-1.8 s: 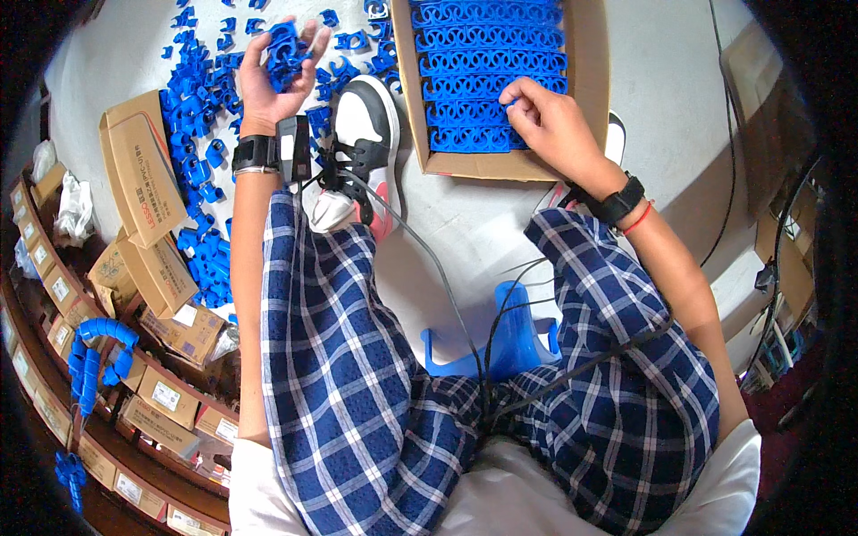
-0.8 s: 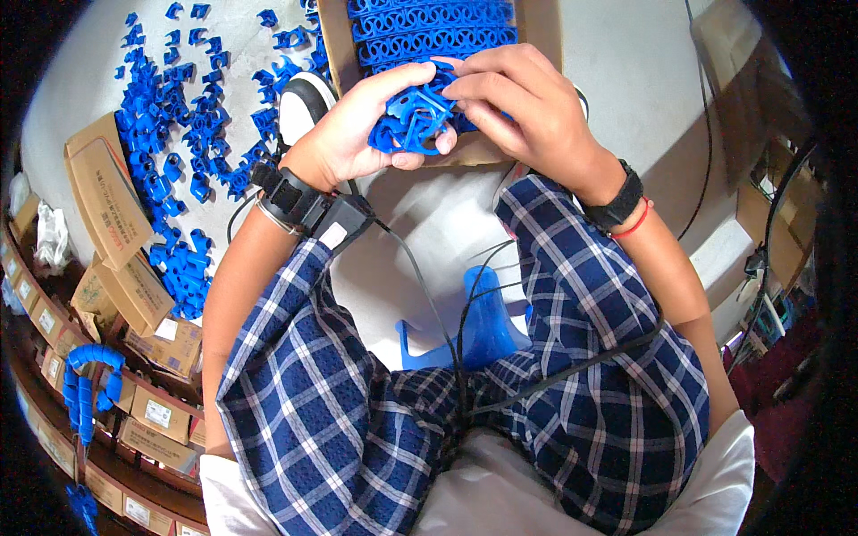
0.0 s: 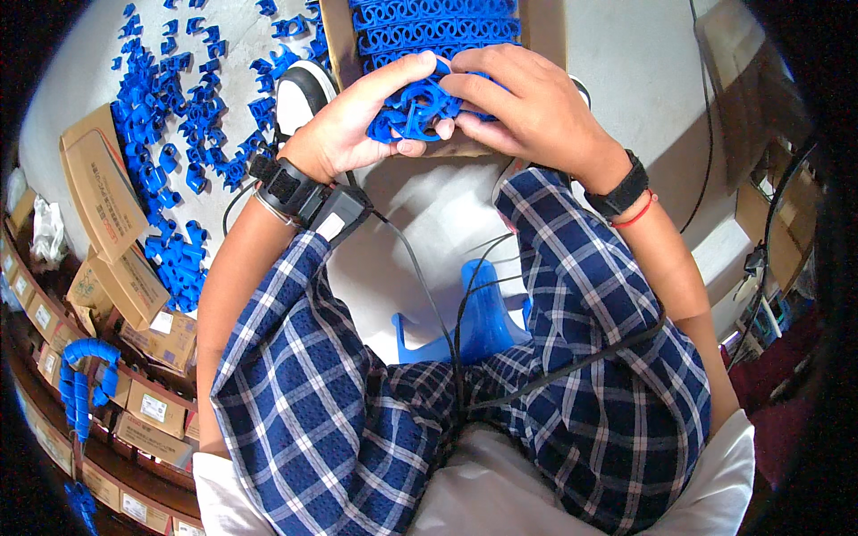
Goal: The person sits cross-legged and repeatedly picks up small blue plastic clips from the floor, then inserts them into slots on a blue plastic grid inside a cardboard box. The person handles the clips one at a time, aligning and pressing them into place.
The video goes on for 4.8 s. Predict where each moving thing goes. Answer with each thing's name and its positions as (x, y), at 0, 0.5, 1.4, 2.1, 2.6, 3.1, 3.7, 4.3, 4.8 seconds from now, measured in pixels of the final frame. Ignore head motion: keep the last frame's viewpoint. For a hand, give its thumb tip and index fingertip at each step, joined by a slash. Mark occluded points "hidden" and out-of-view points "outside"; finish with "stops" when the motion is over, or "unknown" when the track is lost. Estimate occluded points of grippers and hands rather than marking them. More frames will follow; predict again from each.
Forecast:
handful of blue plastic clips: (413, 109) (387, 85) (434, 102) (440, 112) (438, 115) (441, 87) (433, 85) (427, 83) (428, 76)
small blue plastic clip: (469, 102) (475, 110) (482, 121) (472, 119) (466, 117) hidden hidden hidden hidden
small blue plastic clip: hidden hidden hidden hidden hidden hidden (457, 95) (464, 79) (476, 61)
left hand: (421, 57)/(451, 76) (406, 47)/(431, 50) (431, 113)/(436, 99) (437, 125)/(444, 111) (433, 128)/(439, 116) (451, 113)/(458, 87) (452, 118)/(473, 77) (445, 111)/(465, 75) (450, 99)/(458, 50)
right hand: (467, 118)/(448, 88) (494, 61)/(495, 37) (489, 118)/(490, 112) (479, 120)/(476, 115) (475, 111)/(476, 113) (472, 96)/(465, 80) (461, 109)/(457, 92) (465, 96)/(467, 75) (481, 67)/(480, 52)

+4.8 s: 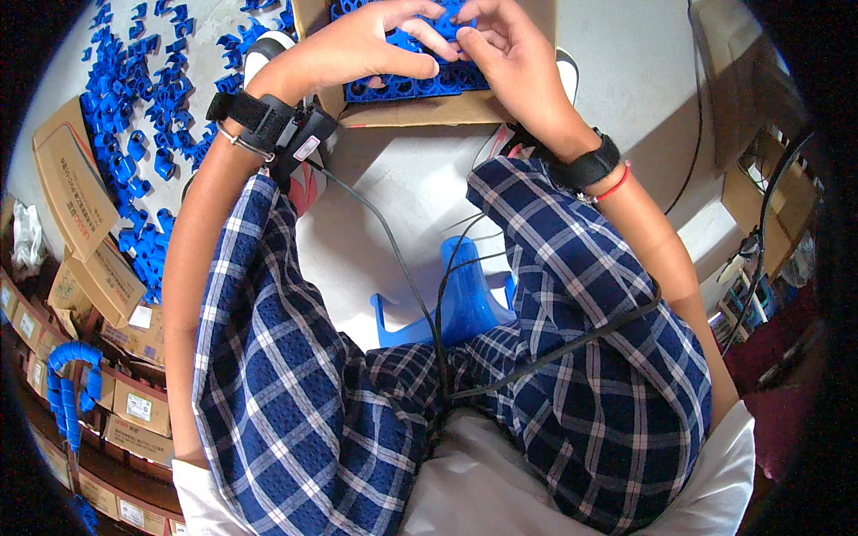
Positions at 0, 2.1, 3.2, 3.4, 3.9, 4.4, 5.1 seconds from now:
handful of blue plastic clips: (406, 43) (415, 66) (417, 56) (417, 58) (417, 66) (418, 45) (417, 47)
small blue plastic clip: (459, 27) (469, 84) hidden hidden hidden hidden hidden
small blue plastic clip: hidden hidden hidden hidden (451, 36) (464, 34) (495, 59)
left hand: (429, 66)/(439, 17) (418, 90)/(434, 78) (443, 13)/(454, 39) (436, 6)/(458, 37) (440, 15)/(463, 20) (460, 50)/(455, 39) (459, 48)/(461, 39)
right hand: (464, 33)/(464, 18) (482, 86)/(483, 87) (458, 46)/(460, 7) (460, 55)/(454, 25) (473, 51)/(472, 22) (468, 38)/(469, 19) (503, 67)/(500, 53)

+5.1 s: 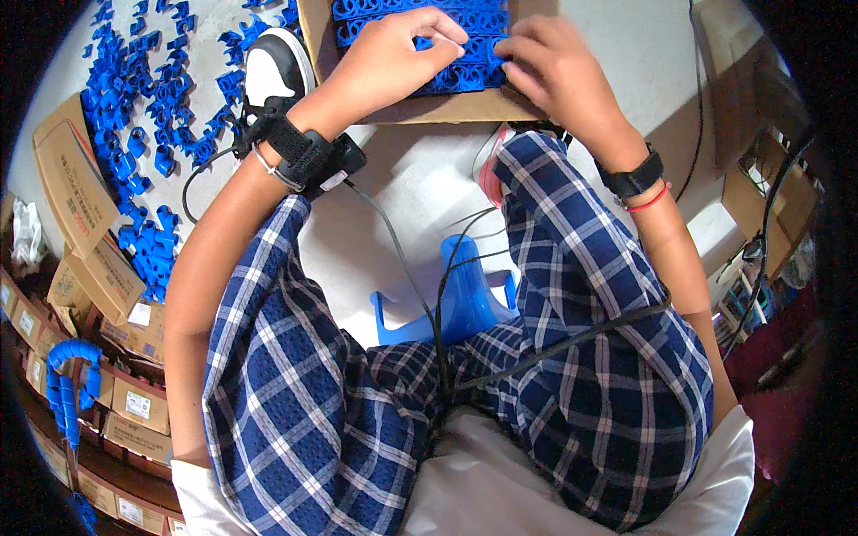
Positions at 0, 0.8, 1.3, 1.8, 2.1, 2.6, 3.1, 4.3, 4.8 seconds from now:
handful of blue plastic clips: (422, 43) (425, 56) (427, 58) (424, 56) (419, 50) (386, 52) (370, 52) (338, 24) hidden
small blue plastic clip: (500, 56) (496, 75) (494, 74) hidden hidden hidden hidden hidden hidden
small blue plastic clip: hidden hidden hidden hidden hidden (415, 42) (419, 29) (388, 2) (394, 49)
left hand: (464, 45)/(466, 35) (450, 56)/(447, 60) (449, 58)/(446, 60) (447, 57)/(444, 60) (450, 49)/(448, 54) outside/(423, 4) (378, 21)/(393, 10) (377, 14)/(374, 10) (359, 140)/(372, 127)
right hand: (508, 64)/(505, 50) (507, 73)/(511, 82) (507, 76)/(513, 86) (506, 82)/(513, 90) (506, 78)/(503, 72) (425, 48)/(418, 18) (410, 50)/(401, 6) (407, 9)/outside (394, 53)/(387, 42)

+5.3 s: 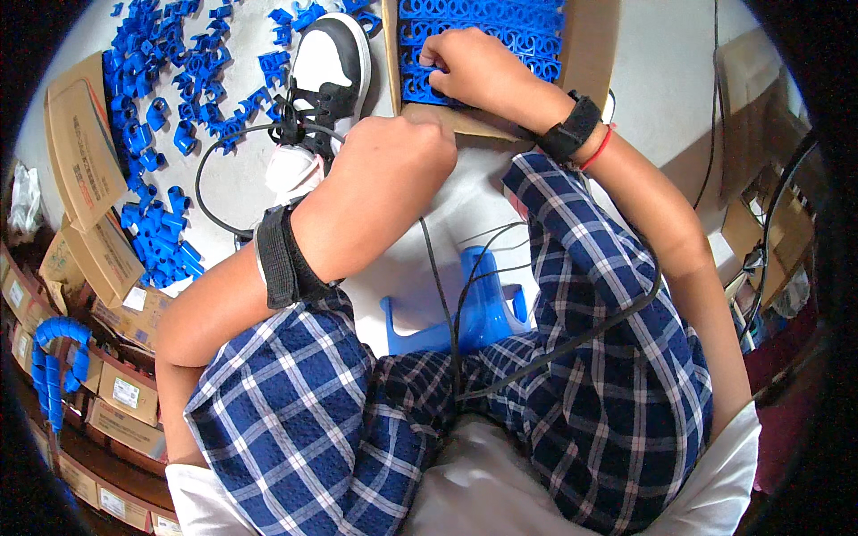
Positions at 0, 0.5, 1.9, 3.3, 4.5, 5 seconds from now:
left hand: (414, 156)/(427, 139) (412, 152)/(426, 132) (413, 150)/(435, 117) outside/(458, 22) outside/(493, 6) (436, 34)/(434, 32)
right hand: (433, 74)/(428, 60) (434, 76)/(429, 67) (442, 81)/(439, 70) (502, 6)/outside (484, 9)/outside (484, 60)/(479, 51)

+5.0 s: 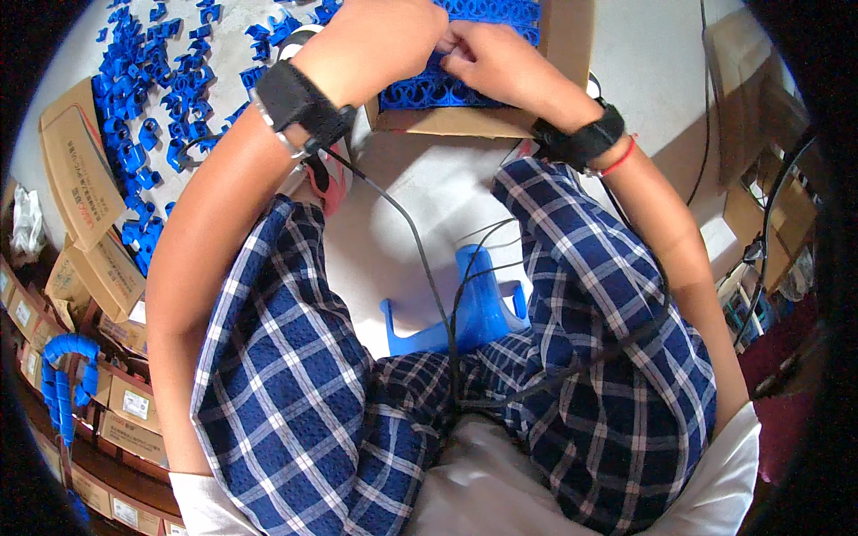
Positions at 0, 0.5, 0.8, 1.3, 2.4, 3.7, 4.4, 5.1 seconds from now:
small blue plastic clip: hidden hidden hidden hidden hidden hidden (441, 5) outside
left hand: (397, 39)/(395, 37) (394, 54)/(397, 49) (384, 53)/(385, 51) (405, 68)/(391, 63) (401, 72)/(387, 67) outside/(454, 2) outside outside/(465, 5)
right hand: (448, 60)/(443, 51) (434, 73)/(438, 59) (433, 74)/(436, 60) (434, 74)/(430, 63) (435, 83)/(428, 73) (476, 7)/outside (454, 15)/outside outside/(499, 5)

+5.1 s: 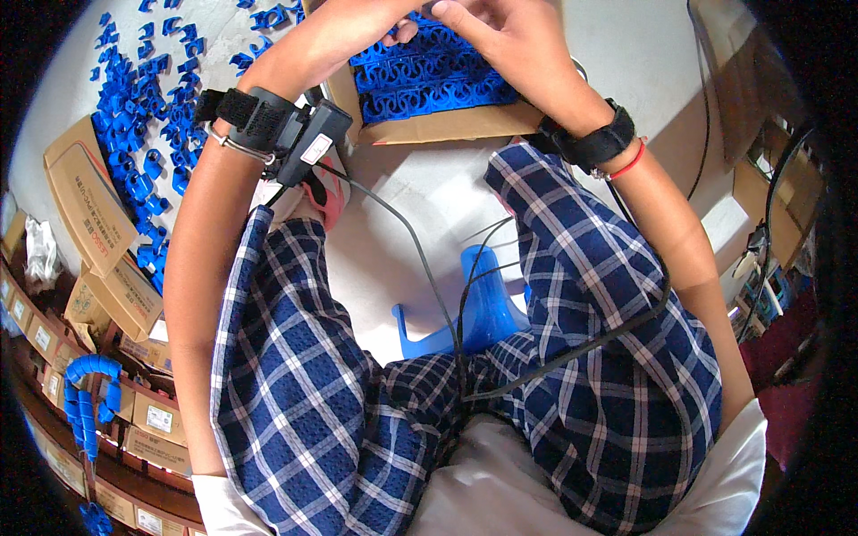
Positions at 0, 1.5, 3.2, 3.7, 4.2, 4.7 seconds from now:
left hand: outside/(435, 13) (391, 83)/(390, 77) (392, 90)/(386, 90) (395, 89)/(391, 88) (391, 91)/(378, 91) (383, 91)/(377, 94)
right hand: (452, 5)/(469, 9) (436, 77)/(434, 70) (436, 86)/(431, 80) (434, 81)/(431, 78) stops

